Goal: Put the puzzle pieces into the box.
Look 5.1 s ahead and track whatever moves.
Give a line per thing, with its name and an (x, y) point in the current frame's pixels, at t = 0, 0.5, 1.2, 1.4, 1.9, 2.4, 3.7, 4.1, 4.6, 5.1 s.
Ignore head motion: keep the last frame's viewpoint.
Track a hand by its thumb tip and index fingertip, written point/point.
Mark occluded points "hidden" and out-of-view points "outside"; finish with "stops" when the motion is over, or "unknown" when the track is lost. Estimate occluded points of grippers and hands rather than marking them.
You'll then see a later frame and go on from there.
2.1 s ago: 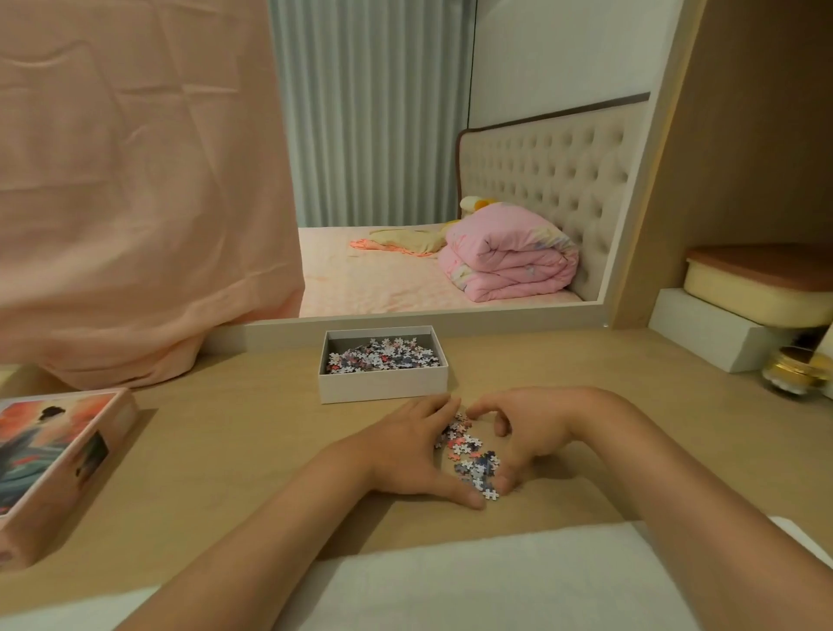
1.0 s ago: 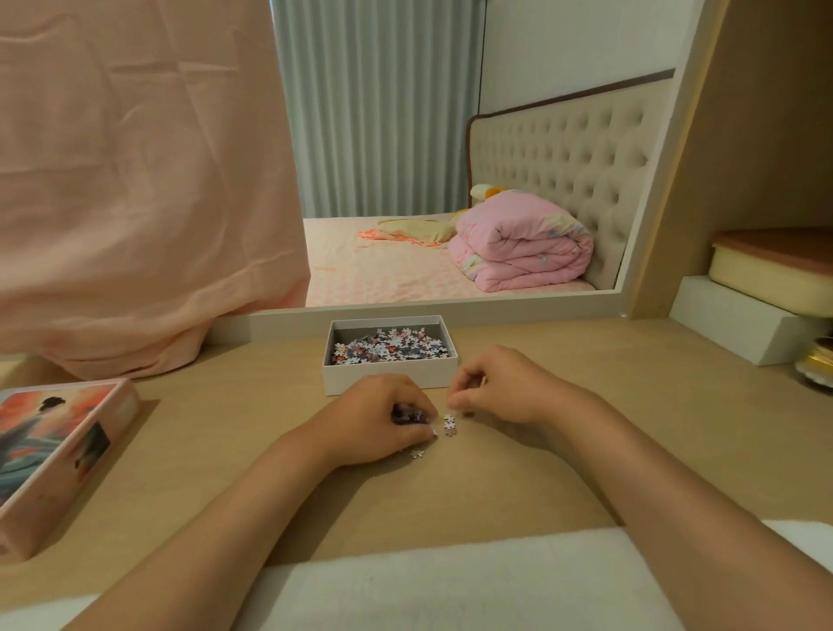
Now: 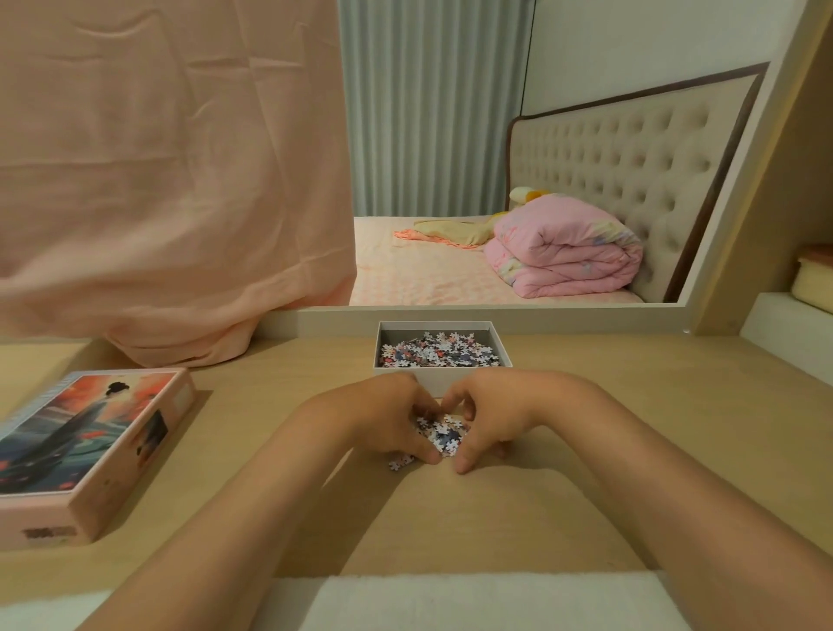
bunch of loose puzzle pieces: (442, 433) (444, 400) (447, 347) (446, 347) (438, 438) (436, 436) (436, 426) (436, 335) (435, 348) hidden
left hand: (440, 453)/(444, 410) (444, 409)/(440, 395) (431, 351)/(436, 342) (424, 348)/(440, 326) (421, 452)/(427, 416) (419, 439)/(421, 423) (435, 447)/(439, 417) (446, 344)/(442, 331) (385, 341)/(425, 321) (428, 416)/(439, 406)
right hand: (453, 471)/(440, 410) (456, 404)/(458, 399) (464, 345)/(460, 332) (478, 342)/(457, 334) (460, 420)/(435, 430) (450, 456)/(434, 420) (442, 435)/(440, 430) (445, 345)/(444, 338) (459, 341)/(444, 335) (451, 453)/(448, 429)

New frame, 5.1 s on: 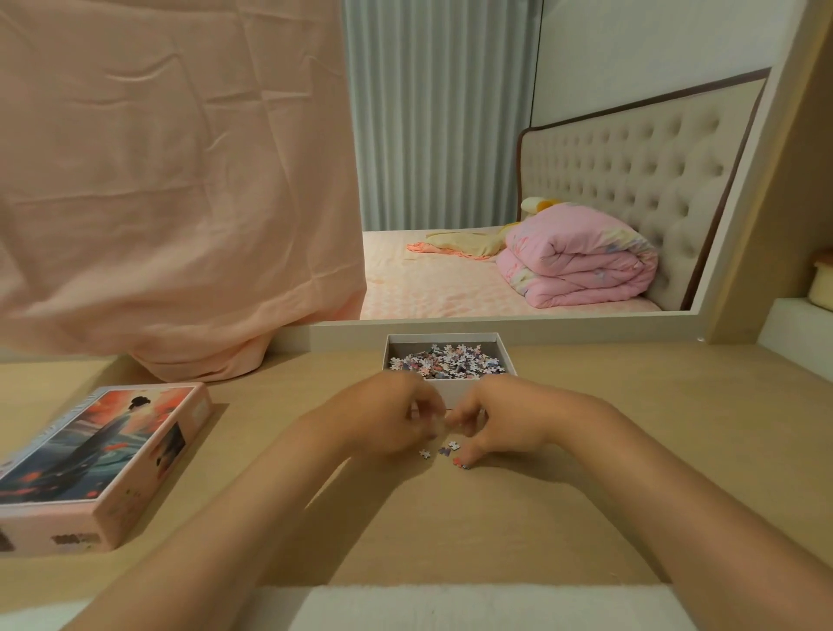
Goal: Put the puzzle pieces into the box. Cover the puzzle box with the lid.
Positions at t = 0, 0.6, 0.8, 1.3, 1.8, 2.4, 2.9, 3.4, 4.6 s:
pink illustrated puzzle box lid: (99, 450) (99, 450) (99, 450) (99, 450) (99, 450) (99, 450) (99, 450) (99, 450) (205, 429)
left hand: (433, 426)/(443, 417) (436, 449)/(441, 442) (435, 449)/(439, 444) (422, 447)/(433, 436) (421, 452)/(425, 444) (426, 415)/(428, 415) (444, 355)/(452, 354) (446, 368)/(435, 343) (240, 442)/(258, 423)
right hand: (455, 463)/(453, 440) (453, 452)/(452, 446) (464, 450)/(460, 440) (450, 365)/(438, 362) (442, 450)/(441, 451) (455, 465)/(454, 464) (464, 361)/(456, 359) (456, 389)/(448, 359) (279, 434)/(262, 367)

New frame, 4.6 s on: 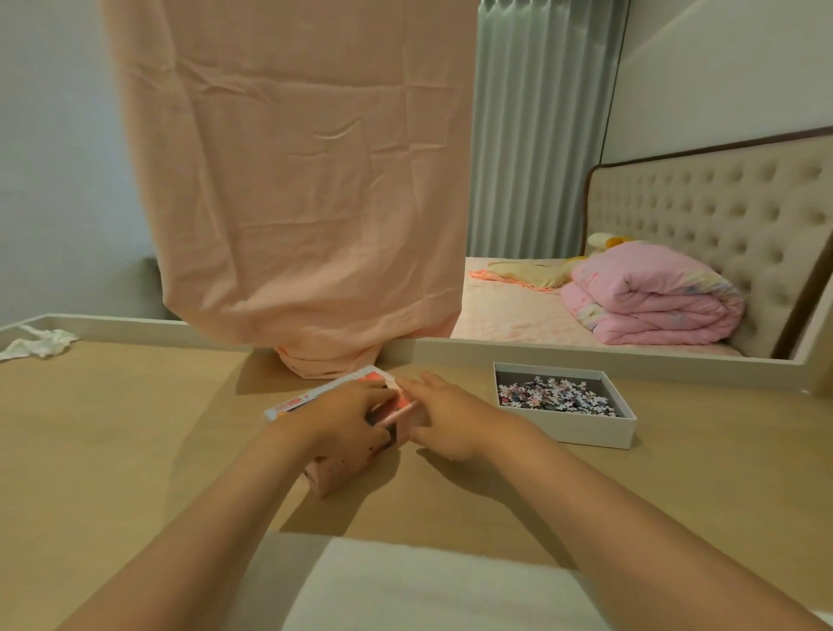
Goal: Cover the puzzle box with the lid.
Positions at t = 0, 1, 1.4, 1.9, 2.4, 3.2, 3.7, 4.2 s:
pink illustrated puzzle box lid: (346, 419) (510, 339) (561, 368) (568, 380) (568, 380) (558, 391) (557, 405) (559, 401)
left hand: (386, 432)/(395, 418) (507, 364)/(483, 336) (538, 380)/(527, 351) (544, 393)/(532, 355) (543, 414)/(533, 352) (549, 368)/(538, 359) (545, 385)/(532, 358) (541, 415)/(528, 371)
right hand: (412, 429)/(396, 372) (548, 362)/(553, 315) (598, 395)/(597, 354) (604, 406)/(605, 370) (604, 424)/(603, 365) (574, 376)/(576, 360) (570, 398)/(578, 367) (595, 427)/(591, 375)

